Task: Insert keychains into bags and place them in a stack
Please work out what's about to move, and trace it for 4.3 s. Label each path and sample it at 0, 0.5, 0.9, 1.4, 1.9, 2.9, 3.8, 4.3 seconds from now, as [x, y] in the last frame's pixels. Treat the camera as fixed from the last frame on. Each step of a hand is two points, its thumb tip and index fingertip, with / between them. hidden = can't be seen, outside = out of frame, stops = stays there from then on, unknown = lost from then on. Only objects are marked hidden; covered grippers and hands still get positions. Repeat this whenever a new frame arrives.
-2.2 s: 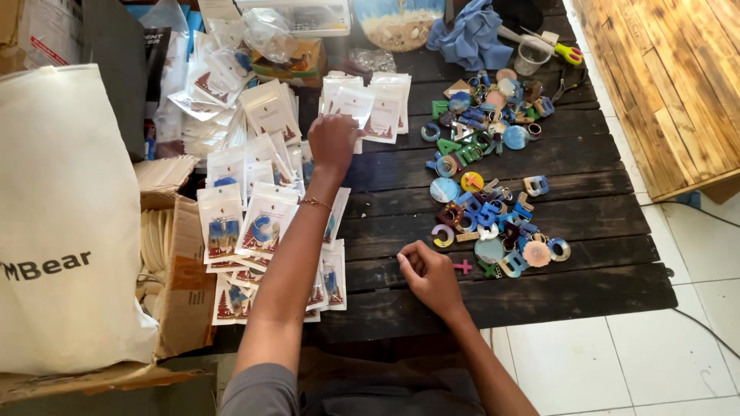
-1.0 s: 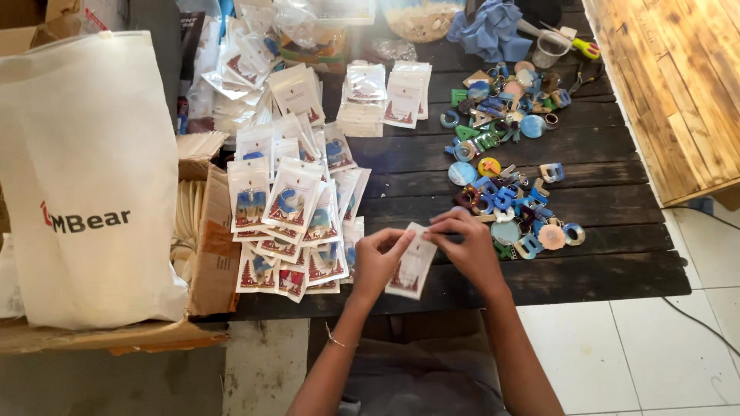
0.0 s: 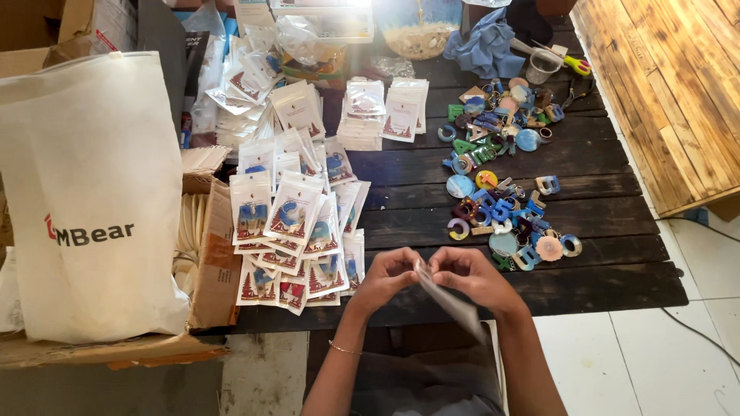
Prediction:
white printed zip bag: [449, 300] [425, 318] [404, 298] [400, 294] [415, 275] [418, 268] [419, 255] [415, 249]
dark ring-shaped keychain: [545, 134] [545, 134] [545, 134] [545, 134] [545, 134] [539, 136] [505, 150] [429, 200]
left hand: [424, 274]/[419, 275] [424, 267]/[420, 269] [424, 268]/[440, 262] [418, 266]/[425, 263] [413, 235]/[444, 248] [407, 239]/[443, 245] [398, 227]/[443, 230] [393, 219]/[440, 222]
right hand: [429, 276]/[432, 275] [420, 285]/[420, 268] [428, 276]/[424, 278] [425, 288]/[417, 288] [438, 242]/[433, 232] [533, 145]/[554, 127] [507, 154]/[513, 149] [437, 205]/[438, 186]

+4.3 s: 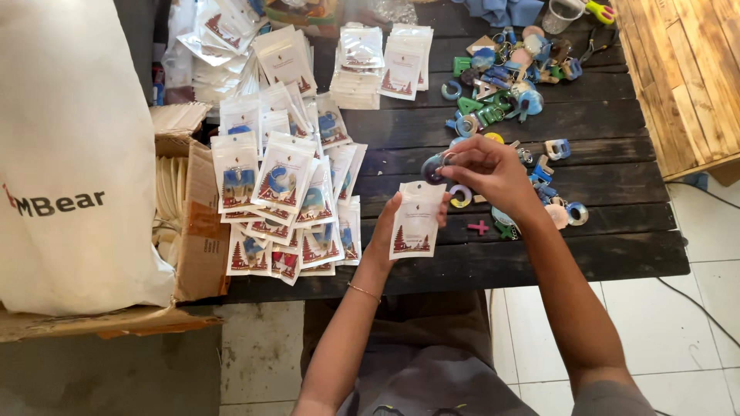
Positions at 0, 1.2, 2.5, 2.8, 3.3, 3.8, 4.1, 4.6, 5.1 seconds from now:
white printed zip bag: [417, 220] [417, 224] [416, 226] [417, 225] [427, 219] [432, 215] [428, 214] [424, 214] [336, 272]
dark ring-shaped keychain: [436, 169] [420, 219] [416, 236] [416, 235] [426, 230] [429, 225] [427, 224] [422, 224] [337, 281]
left hand: [395, 188]/[445, 191] [401, 197]/[439, 190] [399, 201]/[435, 199] [400, 198]/[439, 196] [403, 182]/[443, 191] [427, 189]/[425, 192] [419, 187]/[417, 195] [413, 191]/[413, 193] [320, 281]/[325, 277]
right hand: [444, 174]/[446, 152] [431, 196]/[425, 202] [423, 224]/[429, 232] [427, 217]/[425, 216] [435, 197]/[429, 170] [428, 199]/[434, 198] [440, 195]/[445, 196] [437, 216]/[438, 204] [353, 271]/[356, 236]

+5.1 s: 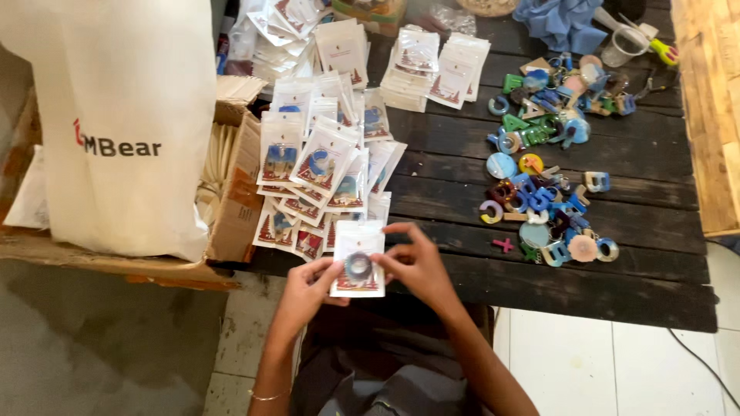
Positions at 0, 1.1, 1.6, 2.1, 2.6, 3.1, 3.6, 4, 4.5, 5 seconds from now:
white printed zip bag: [358, 259] [284, 231] [286, 223] stops
dark ring-shaped keychain: [358, 267] [284, 238] [287, 223] stops
white printed zip bag: [416, 52] [416, 52] [416, 52] [416, 52] [419, 58] [429, 54] [464, 183] [463, 216] [462, 241] [485, 238]
left hand: [341, 264]/[346, 262] [283, 237]/[272, 221] [349, 187]/[346, 182] [424, 78]/[427, 56] [423, 84]/[420, 87] [423, 68]/[424, 69] [458, 213]/[455, 220] [449, 207]/[434, 180] [443, 200]/[458, 204] [460, 209]/[461, 207]
right hand: [376, 260]/[384, 228] [299, 247]/[300, 235] [433, 234]/[427, 232] [449, 232]/[444, 232] [448, 232]/[442, 231] [449, 233]/[442, 231] [492, 192]/[480, 185] [470, 210]/[489, 178] [469, 211]/[470, 197] [462, 215]/[465, 208]

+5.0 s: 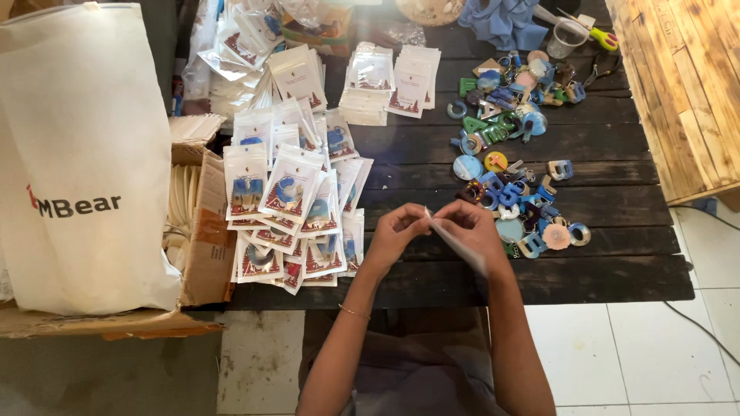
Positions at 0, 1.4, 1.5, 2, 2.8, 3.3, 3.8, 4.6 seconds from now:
white printed zip bag: [456, 244] [433, 261] [427, 267] [409, 256] [415, 235] [415, 229] stops
dark blue letter keychain: hidden hidden hidden hidden hidden hidden [533, 187] [498, 175]
left hand: [429, 218]/[430, 216] [416, 207]/[427, 215] [428, 214]/[429, 215] [429, 223]/[438, 237] [415, 205]/[441, 219] [397, 201]/[442, 207] [389, 195]/[441, 203] [396, 202]/[441, 209]
right hand: [431, 224]/[434, 217] [427, 241]/[427, 224] [423, 246]/[425, 230] [433, 241]/[428, 239] [435, 214]/[432, 201] [544, 181]/[549, 171] [520, 177]/[528, 169] [512, 172]/[516, 164]

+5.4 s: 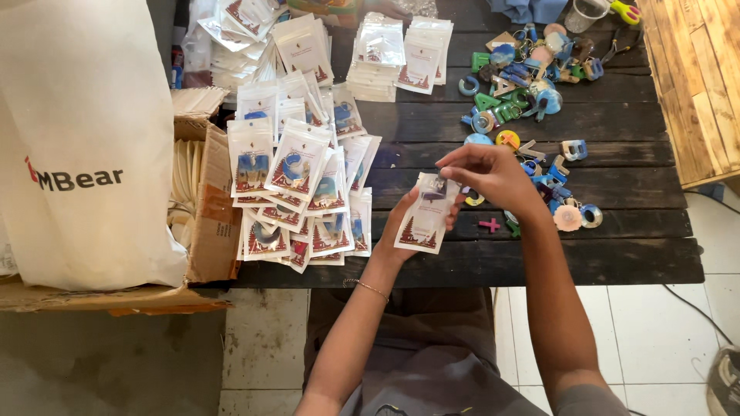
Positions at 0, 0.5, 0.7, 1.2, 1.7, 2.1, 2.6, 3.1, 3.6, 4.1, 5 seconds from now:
dark blue letter keychain: [434, 193] [430, 207] [429, 207] [433, 210] [435, 214] [435, 216] [425, 223] [423, 227] [423, 224] [432, 226] [427, 219]
left hand: [412, 180]/[456, 192] [412, 183]/[450, 181] [411, 184]/[450, 186] [413, 179]/[454, 192] [415, 183]/[459, 196] [416, 185]/[459, 197] [414, 182]/[457, 189] [420, 183]/[455, 193] [410, 176]/[456, 191] [418, 186]/[451, 190] [424, 187]/[423, 188]
right hand: [444, 179]/[439, 167] [440, 177]/[434, 192] [455, 186]/[434, 185] [446, 178]/[442, 166] [447, 189]/[443, 182] [452, 189]/[442, 190] [447, 184]/[437, 193] [435, 191]/[443, 200] [454, 162]/[450, 162] [444, 195]/[445, 191] [427, 190]/[433, 186]

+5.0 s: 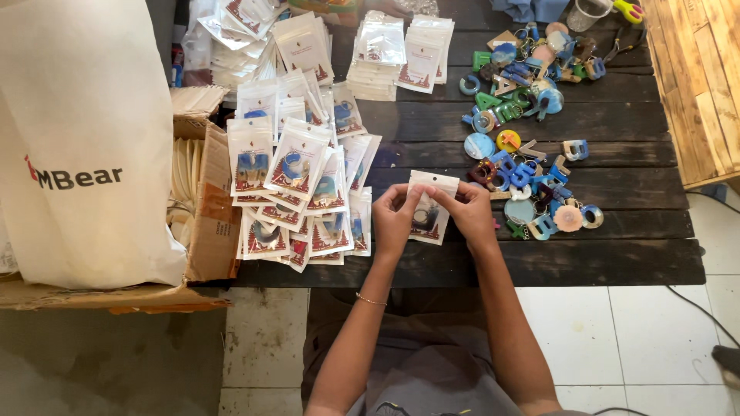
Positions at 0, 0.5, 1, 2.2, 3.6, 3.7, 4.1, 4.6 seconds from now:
white printed zip bag: [429, 208] [427, 206] [426, 208] [360, 130] [351, 136] stops
dark blue letter keychain: [425, 217] [424, 215] [425, 217] [358, 139] [350, 144] stops
white printed zip bag: [419, 64] [419, 64] [419, 64] [419, 64] [419, 64] [419, 64] [423, 62] [427, 94]
left hand: [423, 186]/[421, 187] [420, 185]/[418, 186] [427, 189]/[421, 189] [436, 220]/[435, 198] [430, 207]/[432, 195] [426, 182]/[429, 181] [442, 117]/[437, 98] [440, 150]/[434, 123]
right hand: [425, 189]/[431, 185] [442, 186]/[447, 183] [444, 190]/[445, 184] [374, 141]/[378, 125] [427, 179]/[419, 173] [438, 175]/[429, 166] [443, 173]/[444, 153] [448, 171]/[445, 163]

